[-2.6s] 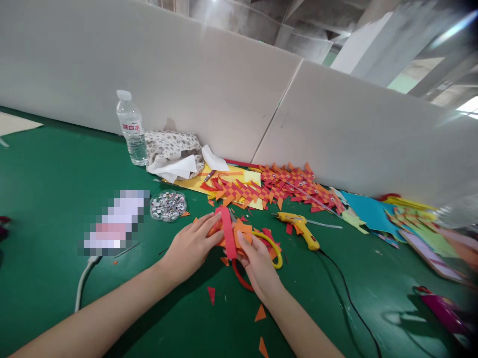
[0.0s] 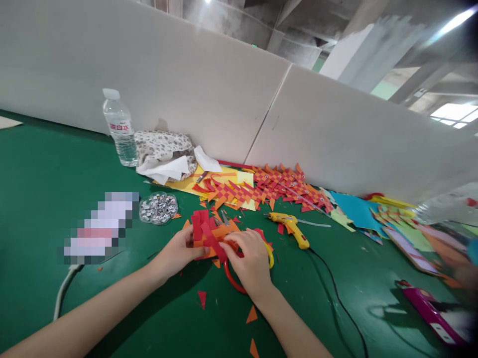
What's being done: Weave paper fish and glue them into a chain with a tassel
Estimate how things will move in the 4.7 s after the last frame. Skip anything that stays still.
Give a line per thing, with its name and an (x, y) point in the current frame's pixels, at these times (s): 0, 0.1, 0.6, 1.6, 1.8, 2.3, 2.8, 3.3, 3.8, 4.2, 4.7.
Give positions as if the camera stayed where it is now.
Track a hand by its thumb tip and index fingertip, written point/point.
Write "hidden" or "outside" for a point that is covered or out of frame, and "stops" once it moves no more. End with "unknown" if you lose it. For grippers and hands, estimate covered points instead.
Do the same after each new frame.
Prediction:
red and orange woven paper fish: (212, 236) (211, 236) (214, 236) (213, 236) (214, 234) (214, 236) (218, 232) (209, 220) (206, 216) (208, 220) (212, 224)
folded red paper strip: (215, 241) (217, 239) (210, 247) (224, 259) (228, 260) (228, 258) (249, 252) (246, 247) (244, 246) (245, 249) (227, 222)
left hand: (214, 248)/(213, 230) (214, 248)/(213, 230) (215, 249)/(215, 228) (216, 256)/(215, 231) (209, 253)/(215, 230) (213, 237)/(214, 230) (212, 237)/(216, 223) (202, 228)/(204, 215) (199, 226)/(201, 210) (203, 229)/(205, 215) (205, 231)/(209, 215)
right hand: (226, 241)/(225, 242) (227, 241)/(225, 242) (218, 249)/(226, 237) (214, 271)/(214, 239) (214, 269)/(215, 239) (219, 256)/(215, 237) (235, 242)/(244, 223) (228, 248)/(247, 218) (229, 240)/(234, 224) (228, 243)/(224, 241) (232, 238)/(230, 238)

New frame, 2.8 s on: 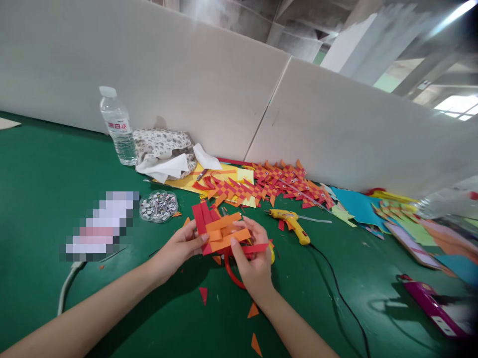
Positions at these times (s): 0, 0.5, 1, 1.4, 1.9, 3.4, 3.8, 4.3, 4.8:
red and orange woven paper fish: (218, 230) (209, 217) (206, 214) (208, 218) (212, 221) (210, 218) (209, 215) (216, 222) (218, 226)
folded red paper strip: (249, 249) (246, 244) (245, 243) (245, 246) (227, 219) (237, 218) (267, 211) (252, 215) (245, 214)
left hand: (213, 234)/(216, 220) (203, 226)/(204, 212) (199, 224)/(201, 208) (203, 227)/(206, 213) (206, 228)/(209, 212) (204, 225)/(204, 205) (202, 224)/(201, 203) (207, 229)/(209, 208) (208, 229)/(213, 211)
right hand: (236, 239)/(244, 219) (229, 245)/(247, 215) (229, 237)/(234, 221) (228, 240)/(224, 238) (232, 235)/(230, 235) (233, 233)/(242, 216) (258, 217)/(253, 219) (245, 223)/(245, 225) (235, 231)/(236, 230)

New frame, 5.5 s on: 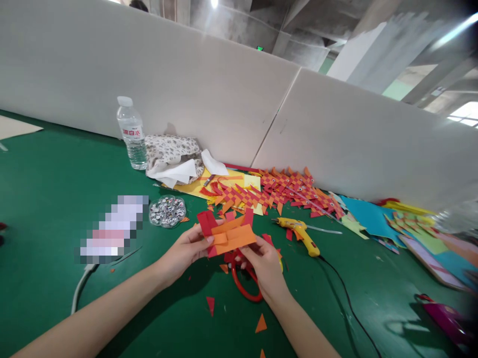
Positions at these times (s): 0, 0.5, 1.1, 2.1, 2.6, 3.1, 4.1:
folded red paper strip: (246, 223) (247, 223) (243, 223) (250, 240) (238, 235) (234, 232) (231, 234)
left hand: (216, 237)/(221, 220) (217, 238)/(222, 221) (219, 239)/(224, 224) (213, 234)/(216, 216) (215, 235)/(219, 216) (215, 236)/(219, 218) (215, 234)/(224, 230)
right hand: (238, 243)/(238, 240) (238, 243)/(238, 241) (242, 241)/(234, 241) (246, 251)/(244, 250) (238, 247)/(240, 246) (239, 247)/(248, 244) (236, 244)/(243, 226)

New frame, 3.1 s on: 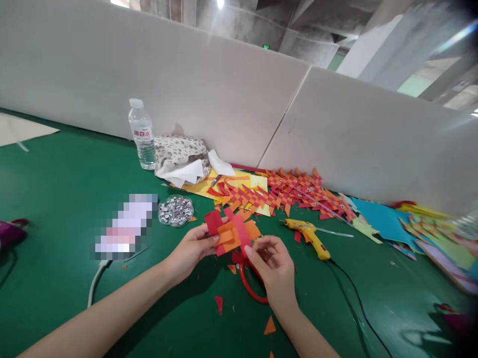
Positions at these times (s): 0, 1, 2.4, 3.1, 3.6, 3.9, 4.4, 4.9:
red and orange woven paper fish: (230, 234) (235, 241) (234, 245) (224, 252) (229, 261) (229, 258) (238, 248) (238, 249)
folded red paper strip: (242, 234) (239, 235) (239, 235) (228, 250) (234, 263) hidden hidden hidden
left hand: (224, 237)/(227, 220) (223, 236)/(232, 232) (228, 246)/(232, 232) (231, 245)/(228, 240) (235, 253)/(232, 249) (241, 250)/(239, 245) (243, 240)/(240, 236) (240, 237)/(237, 233)
right hand: (248, 249)/(257, 245) (244, 245)/(251, 228) (241, 252)/(249, 235) (252, 253)/(254, 231) (247, 249)/(252, 239) (243, 255)/(250, 235) (256, 241)/(260, 232) (248, 247)/(257, 228)

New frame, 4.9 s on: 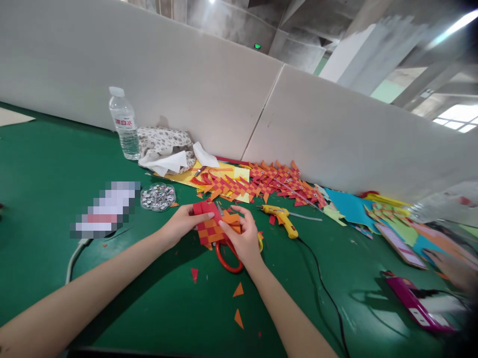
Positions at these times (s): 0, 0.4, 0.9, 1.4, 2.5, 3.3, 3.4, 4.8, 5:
red and orange woven paper fish: (214, 225) (213, 228) (215, 229) (218, 233) (225, 226) (217, 212) (217, 212) (215, 214) (211, 212)
left hand: (216, 213)/(215, 212) (216, 216)/(215, 210) (217, 228)/(221, 220) (220, 233)/(224, 221) (220, 236)/(229, 219) (205, 209)/(208, 205) (206, 210)/(213, 210) (205, 225)/(208, 216) (203, 220)/(205, 215)
right hand: (222, 222)/(232, 208) (218, 225)/(220, 225) (221, 224)/(225, 227) (224, 221)/(225, 225) (236, 213)/(238, 214) (233, 220)/(241, 202) (230, 219)/(236, 203) (220, 220)/(226, 210) (219, 219)/(225, 206)

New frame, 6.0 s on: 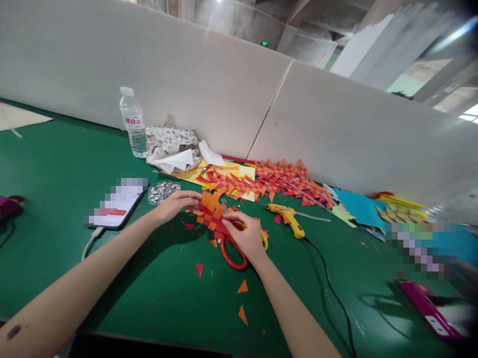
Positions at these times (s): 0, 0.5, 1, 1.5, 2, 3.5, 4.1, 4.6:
red and orange woven paper fish: (211, 213) (212, 215) (213, 221) (214, 219) (210, 222) (213, 225) stops
left hand: (201, 202)/(204, 200) (203, 208)/(203, 206) (204, 212)/(205, 208) (204, 204)/(201, 211) (217, 223)/(218, 213) (217, 221)/(210, 218) (217, 217)/(213, 213) (217, 213)/(214, 214)
right hand: (226, 220)/(223, 218) (226, 220)/(223, 219) (226, 219)/(227, 213) (227, 217)/(230, 209) (221, 221)/(225, 212) (224, 219)/(231, 209) (225, 218)/(233, 207) (224, 221)/(230, 217)

